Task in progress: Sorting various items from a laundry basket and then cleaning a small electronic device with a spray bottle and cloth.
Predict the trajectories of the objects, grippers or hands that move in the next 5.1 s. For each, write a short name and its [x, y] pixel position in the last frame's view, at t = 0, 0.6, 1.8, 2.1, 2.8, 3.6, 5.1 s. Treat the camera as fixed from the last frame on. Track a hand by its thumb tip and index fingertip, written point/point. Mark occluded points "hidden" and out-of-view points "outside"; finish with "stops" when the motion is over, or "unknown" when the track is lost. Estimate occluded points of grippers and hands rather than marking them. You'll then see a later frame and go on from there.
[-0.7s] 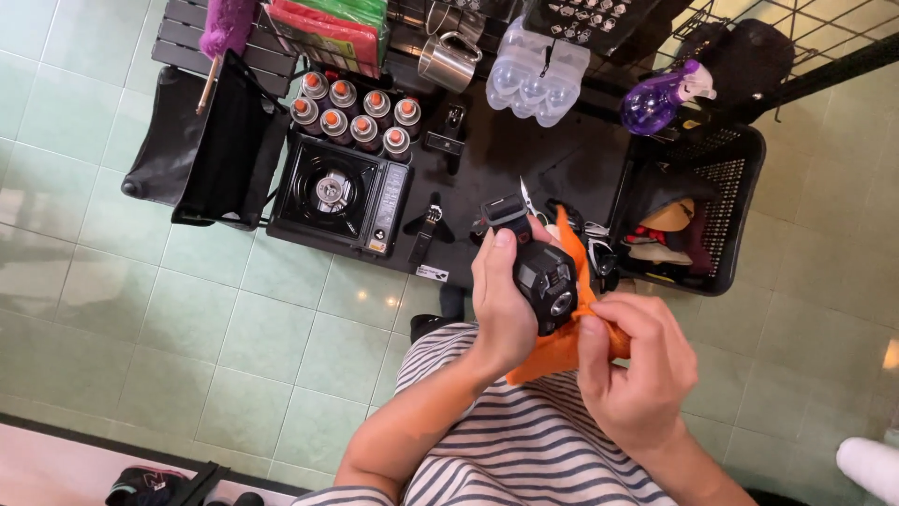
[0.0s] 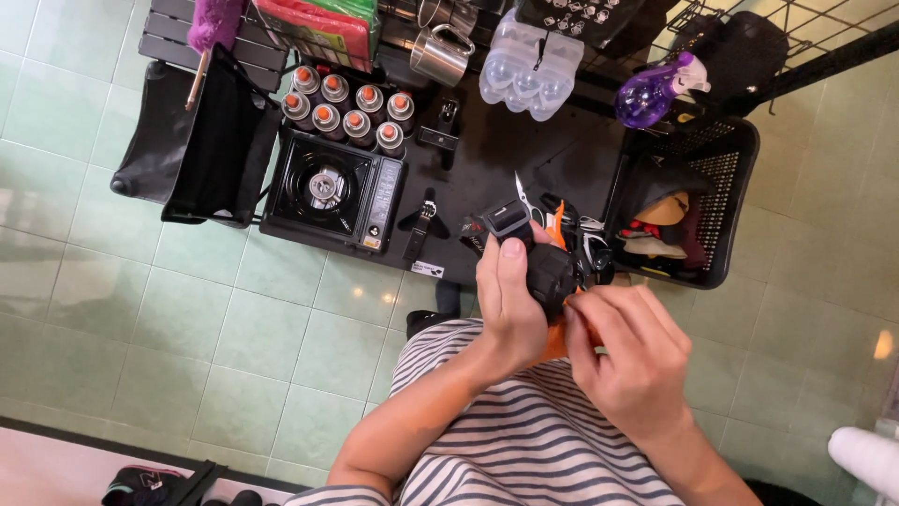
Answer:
black LED headlamp: [548, 277] [539, 262] [555, 289] [557, 250] [523, 266] [538, 261] [529, 263]
left hand: [510, 243]/[547, 240] [501, 231]/[536, 231] [571, 292]/[585, 281] [536, 214]/[553, 223] [506, 211]/[536, 221] [506, 219]/[516, 213] [505, 220]/[536, 220]
right hand: [576, 303]/[572, 301] [561, 289]/[563, 290] [580, 289]/[570, 295] [573, 283]/[572, 280] [596, 305]/[600, 296] [549, 294]/[551, 298] [550, 290]/[549, 296]

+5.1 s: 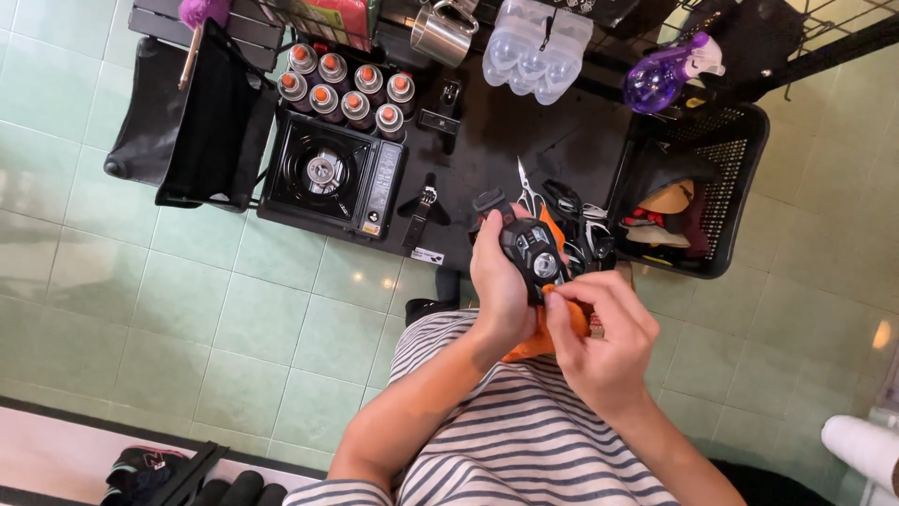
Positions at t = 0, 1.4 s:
left hand: [509, 211]/[542, 211] [496, 226]/[528, 226]
right hand: [555, 286]/[554, 291] [578, 285]/[576, 296]

